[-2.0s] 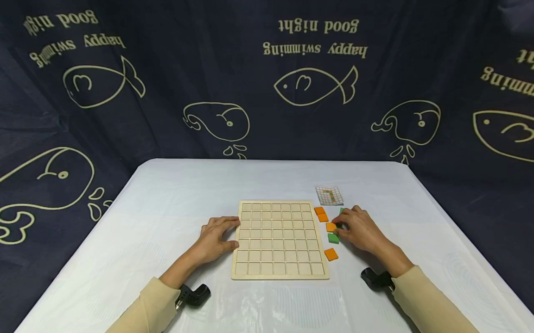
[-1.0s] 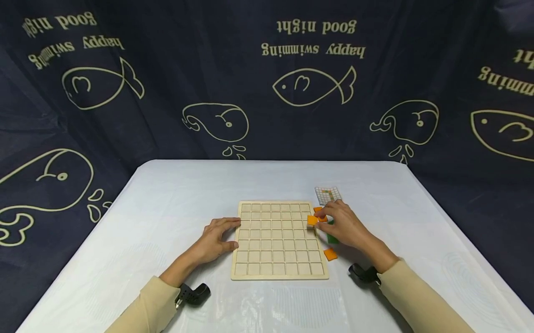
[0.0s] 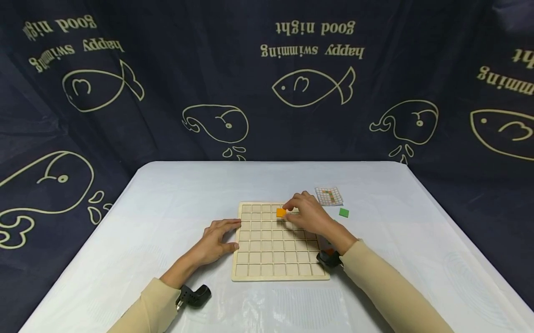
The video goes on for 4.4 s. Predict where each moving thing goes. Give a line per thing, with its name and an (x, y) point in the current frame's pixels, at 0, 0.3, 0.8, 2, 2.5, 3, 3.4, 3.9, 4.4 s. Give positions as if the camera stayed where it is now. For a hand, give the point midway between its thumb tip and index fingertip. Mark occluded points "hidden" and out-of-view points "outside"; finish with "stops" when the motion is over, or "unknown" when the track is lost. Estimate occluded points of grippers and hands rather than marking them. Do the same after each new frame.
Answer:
orange square tile: (281, 213) (275, 211) (269, 214) stops
right hand: (284, 214) (278, 212) (271, 215) (268, 218) (270, 214) (292, 208) (304, 209) (313, 209) (320, 212)

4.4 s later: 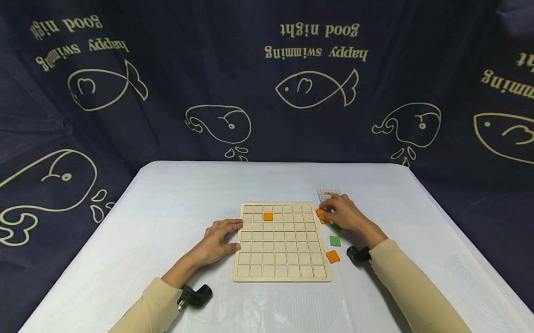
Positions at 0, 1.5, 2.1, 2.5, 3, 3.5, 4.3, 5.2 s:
orange square tile: (321, 213) (314, 212) (294, 213) (285, 212) (311, 212) (324, 212) stops
right hand: (322, 213) (317, 213) (297, 214) (288, 214) (314, 213) (328, 213) (335, 220) (342, 229)

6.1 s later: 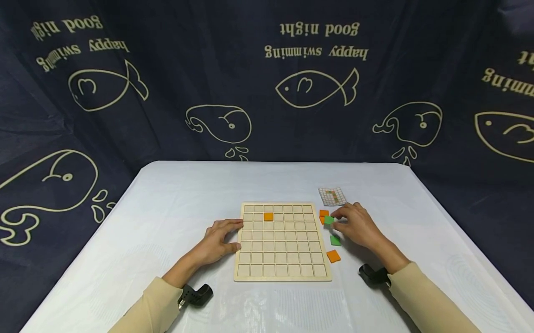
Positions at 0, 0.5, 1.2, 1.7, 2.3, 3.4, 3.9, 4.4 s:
green square tile: (329, 220) (311, 214) (291, 211) (283, 213) (280, 216) stops
right hand: (334, 222) (314, 217) (293, 213) (285, 214) (283, 216) (281, 217) (299, 211) (317, 211)

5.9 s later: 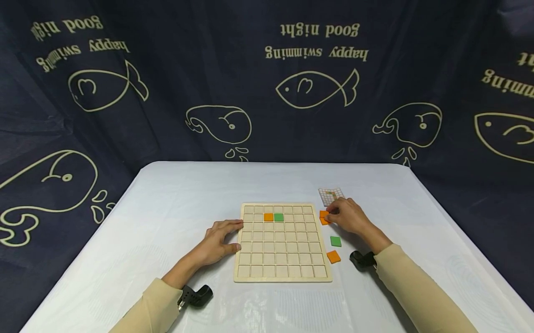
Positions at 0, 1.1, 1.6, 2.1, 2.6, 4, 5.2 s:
orange square tile: (325, 214) (300, 214) (292, 213) (290, 215) stops
right hand: (329, 215) (304, 216) (294, 215) (292, 216) (291, 218) (304, 213) (334, 232)

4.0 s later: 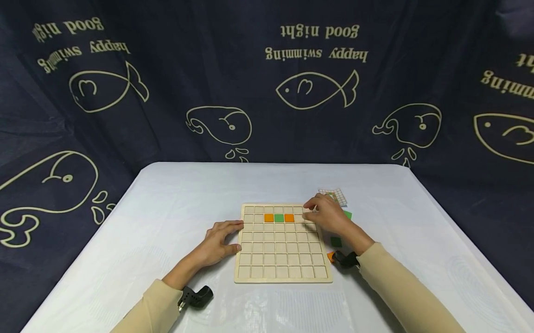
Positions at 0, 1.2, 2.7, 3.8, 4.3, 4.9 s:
green square tile: (336, 242) (336, 242) (336, 242) (318, 229) (303, 224) (293, 223)
right hand: (305, 214) (334, 233) (341, 245) (323, 232) (306, 226) (295, 225)

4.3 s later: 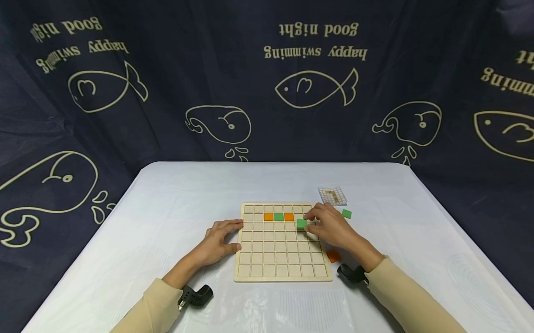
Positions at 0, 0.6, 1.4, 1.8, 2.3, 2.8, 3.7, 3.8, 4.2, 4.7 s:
green square tile: (302, 223) (292, 222) stops
right hand: (306, 225) (295, 224) (293, 227) (292, 228) (294, 225) (310, 223) (333, 251) (334, 253) (336, 259) (338, 259)

